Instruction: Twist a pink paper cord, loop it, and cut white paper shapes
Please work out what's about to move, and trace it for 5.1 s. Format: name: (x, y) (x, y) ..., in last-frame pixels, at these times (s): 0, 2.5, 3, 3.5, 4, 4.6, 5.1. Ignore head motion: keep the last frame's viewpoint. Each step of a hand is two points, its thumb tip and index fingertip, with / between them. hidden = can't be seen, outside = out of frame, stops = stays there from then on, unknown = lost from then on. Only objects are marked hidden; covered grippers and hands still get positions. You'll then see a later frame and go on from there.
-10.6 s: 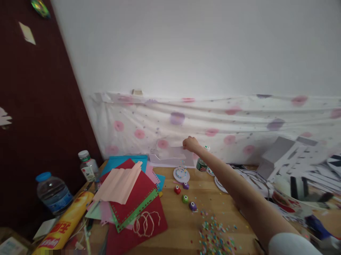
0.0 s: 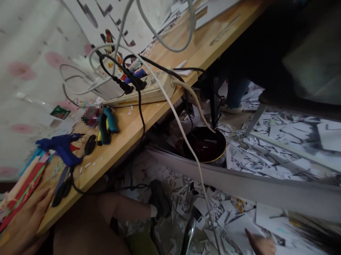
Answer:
white paper sheet: (246, 234) hidden hidden hidden outside outside outside

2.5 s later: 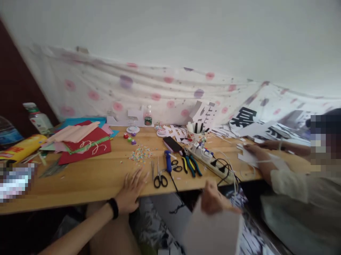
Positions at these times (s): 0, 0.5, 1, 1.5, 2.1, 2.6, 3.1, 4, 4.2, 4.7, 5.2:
white paper sheet: hidden hidden (4, 184) (75, 137) (103, 150) (63, 174) (61, 184) (102, 174) (109, 171) (118, 173) (120, 177)
large black-handled scissors: (159, 176) (159, 176) (159, 176) (159, 176) (159, 176) (159, 176) (155, 179) (121, 210) (126, 209) (133, 213) (137, 218)
left hand: (135, 201)/(147, 177) (79, 224)/(116, 224) (66, 186)/(68, 196) (75, 151)/(73, 159) (83, 175)/(94, 167) (60, 179)/(70, 180) (57, 187)/(69, 185) (104, 178)/(109, 180) (110, 174)/(116, 175) (119, 176)/(125, 175) (122, 179)/(128, 177)

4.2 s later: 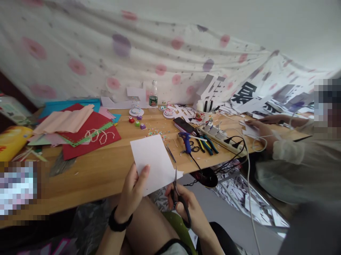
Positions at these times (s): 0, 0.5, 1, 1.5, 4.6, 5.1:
white paper sheet: (153, 163) (162, 163) (163, 166) (156, 173) (147, 160) (150, 160)
large black-handled scissors: (178, 195) (182, 195) (183, 198) (187, 201) (160, 151) (162, 150)
left hand: (149, 164)/(149, 163) (158, 164)/(157, 161) (159, 167)/(159, 162) (151, 174)/(152, 167) (36, 193)/(11, 185) (30, 193)/outside
right hand: (178, 205)/(168, 199) (178, 193)/(171, 198) (175, 191)/(174, 201) (179, 196)/(179, 207) (151, 154)/(156, 152) unknown

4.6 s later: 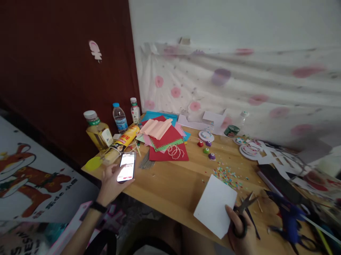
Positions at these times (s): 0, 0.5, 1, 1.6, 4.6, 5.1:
white paper sheet: (215, 205) (217, 206) (218, 207) (214, 206) hidden (198, 203)
large black-handled scissors: (241, 211) (242, 210) (243, 208) (240, 214) hidden (223, 203)
left hand: (131, 176)/(124, 163) (129, 174)/(120, 159) (126, 176)/(121, 165) (111, 175)/(114, 174) (149, 173)/(139, 165) (189, 207)/(187, 199)

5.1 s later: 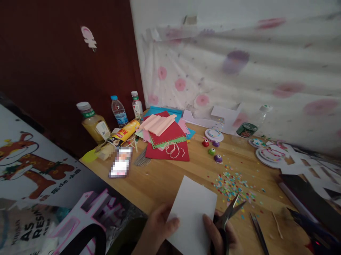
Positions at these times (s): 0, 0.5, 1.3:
white paper sheet: (192, 215) (185, 210) (191, 210)
large black-handled scissors: (224, 220) (212, 224) (220, 226)
left hand: (177, 219)/(180, 207) (179, 215)/(181, 211) (187, 213)/(189, 207)
right hand: (203, 214)/(206, 211) (200, 217)/(196, 204) (202, 221)/(206, 235)

